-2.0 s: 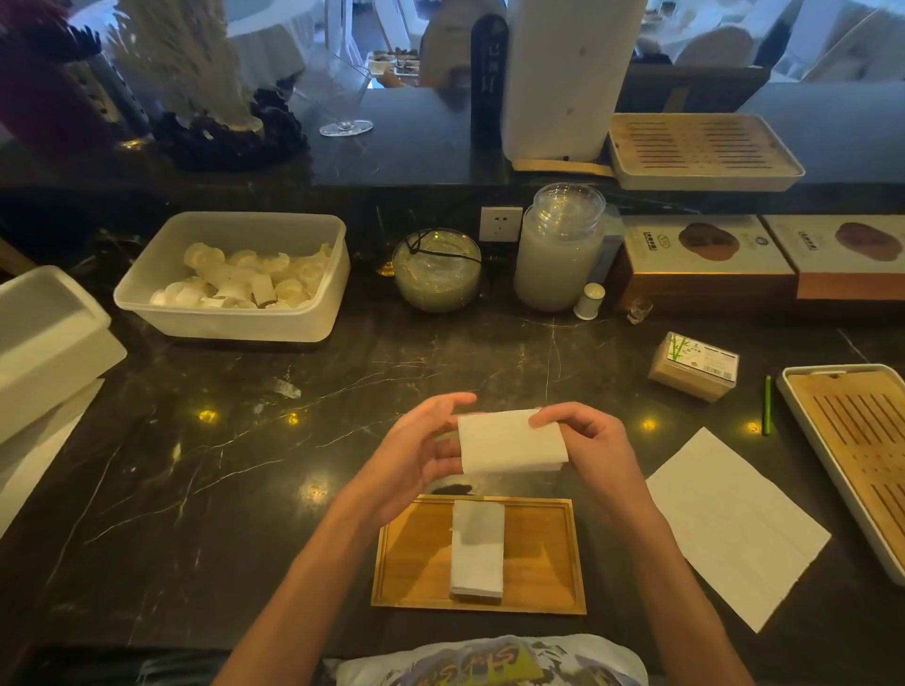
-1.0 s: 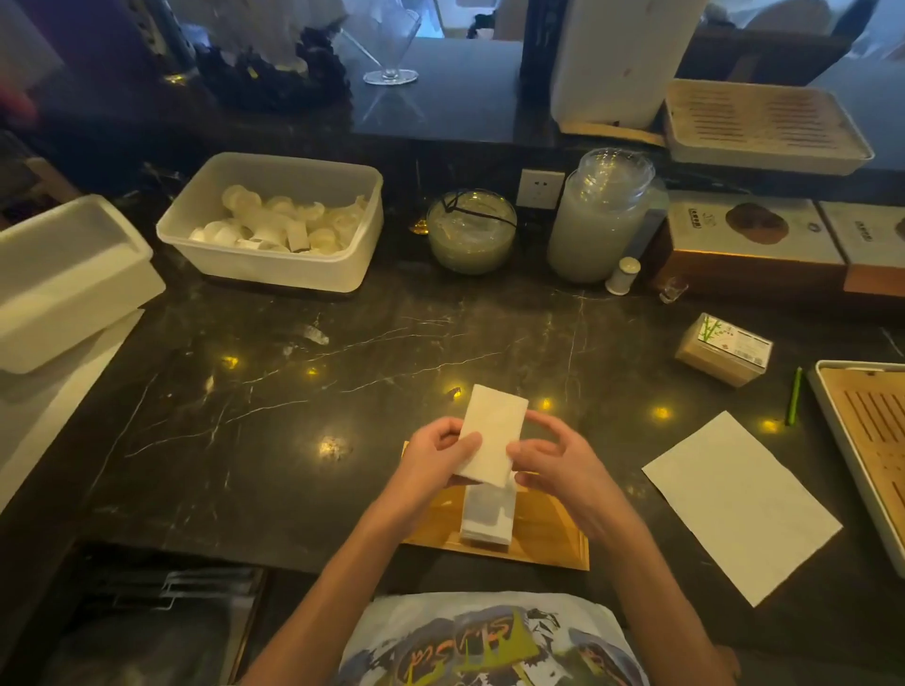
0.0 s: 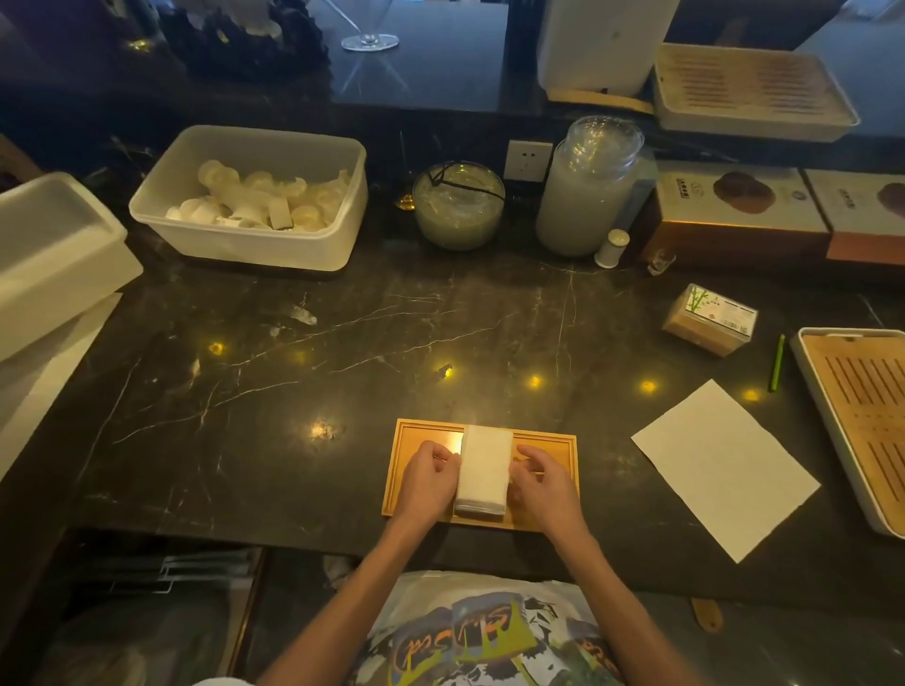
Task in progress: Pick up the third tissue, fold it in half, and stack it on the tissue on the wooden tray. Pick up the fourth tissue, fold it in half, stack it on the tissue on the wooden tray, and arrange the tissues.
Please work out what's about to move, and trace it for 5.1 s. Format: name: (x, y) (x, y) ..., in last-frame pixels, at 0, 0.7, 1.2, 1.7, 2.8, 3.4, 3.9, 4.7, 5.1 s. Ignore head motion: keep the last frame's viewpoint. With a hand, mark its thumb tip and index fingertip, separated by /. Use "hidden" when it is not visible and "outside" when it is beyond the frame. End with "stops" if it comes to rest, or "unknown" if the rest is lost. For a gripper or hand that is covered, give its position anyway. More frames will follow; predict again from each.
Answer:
white paper tissue: (725, 468) (725, 468) (725, 468) (731, 465) (647, 421) (537, 419) (531, 392) (538, 414) (551, 422)
left hand: (455, 454)/(451, 454) (475, 493)/(468, 439) (479, 471)/(455, 419) (648, 396)/(622, 396) (641, 407)/(643, 377) (476, 382)/(493, 372) (445, 389)/(471, 379) (438, 378)/(470, 389) (536, 414)/(546, 396)
right hand: (514, 462)/(519, 443) (498, 439)/(512, 429) (501, 469)/(510, 447) (762, 517)/(787, 540) (709, 481)/(693, 475) (595, 414)/(588, 403) (604, 387)/(594, 377) (628, 371)/(602, 362) (534, 391)/(508, 339)

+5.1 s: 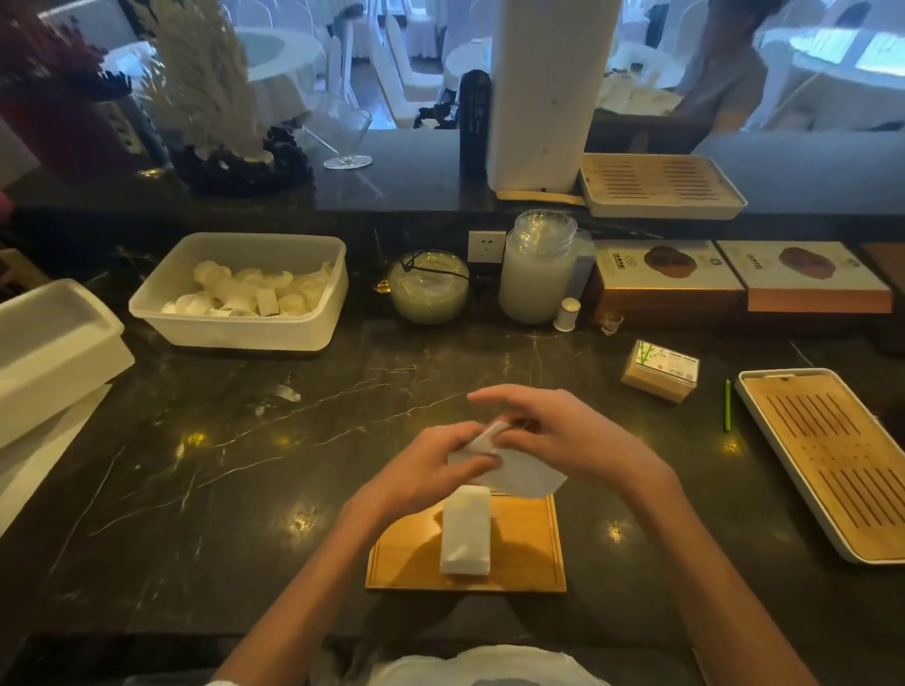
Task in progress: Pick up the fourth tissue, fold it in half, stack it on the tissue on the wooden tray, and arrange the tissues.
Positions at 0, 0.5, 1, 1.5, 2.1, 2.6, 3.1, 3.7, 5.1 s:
white paper tissue: (512, 464) (490, 469) (493, 461) (512, 460) (505, 457) (498, 457) (498, 447) (488, 464) (466, 524)
left hand: (499, 458)/(508, 442) (464, 429)/(487, 434) (463, 430)/(477, 422) (459, 417)/(476, 405) (475, 436)/(476, 407) (467, 434)/(480, 422) (471, 422)/(481, 413) (479, 450)/(483, 457) (447, 509)/(437, 494)
right hand: (495, 437)/(468, 392) (518, 434)/(511, 436) (523, 432)/(513, 421) (543, 418)/(533, 418) (548, 408)/(535, 389) (533, 441)/(523, 429) (536, 434)/(520, 436) (514, 445)/(516, 411) (497, 512)/(501, 503)

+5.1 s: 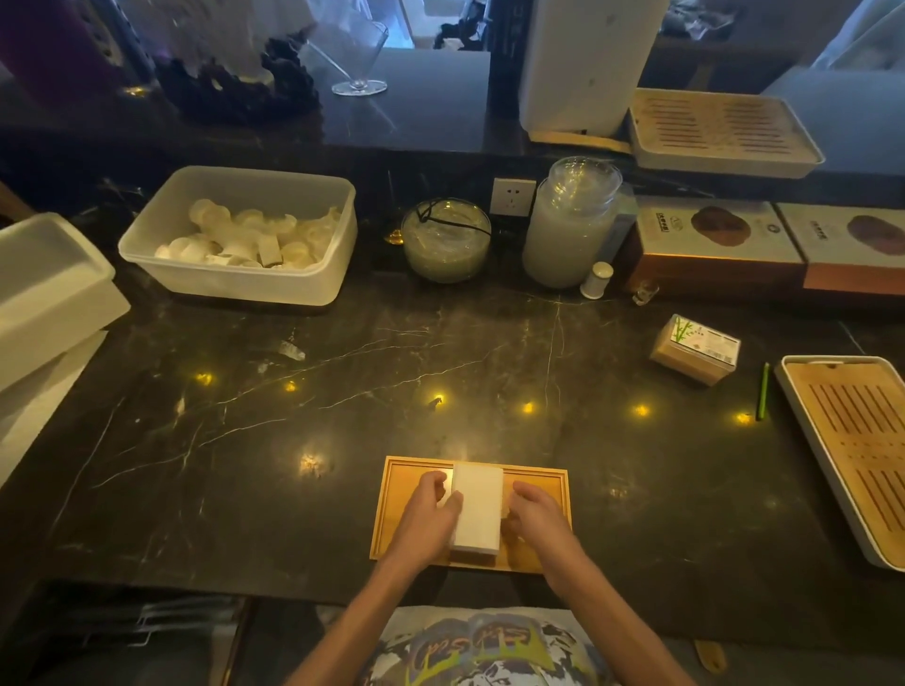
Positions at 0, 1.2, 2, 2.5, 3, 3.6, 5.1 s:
flat wooden tray: (471, 513) (471, 513) (471, 513) (471, 513) (471, 513) (475, 516) (478, 354)
left hand: (457, 489)/(447, 470) (474, 515)/(475, 479) (472, 498)/(477, 478) (468, 498)/(472, 484) (472, 502)/(472, 485) (393, 509)/(381, 496) (455, 396)/(438, 354)
right hand: (509, 494)/(514, 482) (480, 510)/(477, 496) (499, 470)/(469, 486) (502, 468)/(470, 486) (503, 469)/(469, 484) (561, 513)/(568, 495) (507, 395)/(527, 363)

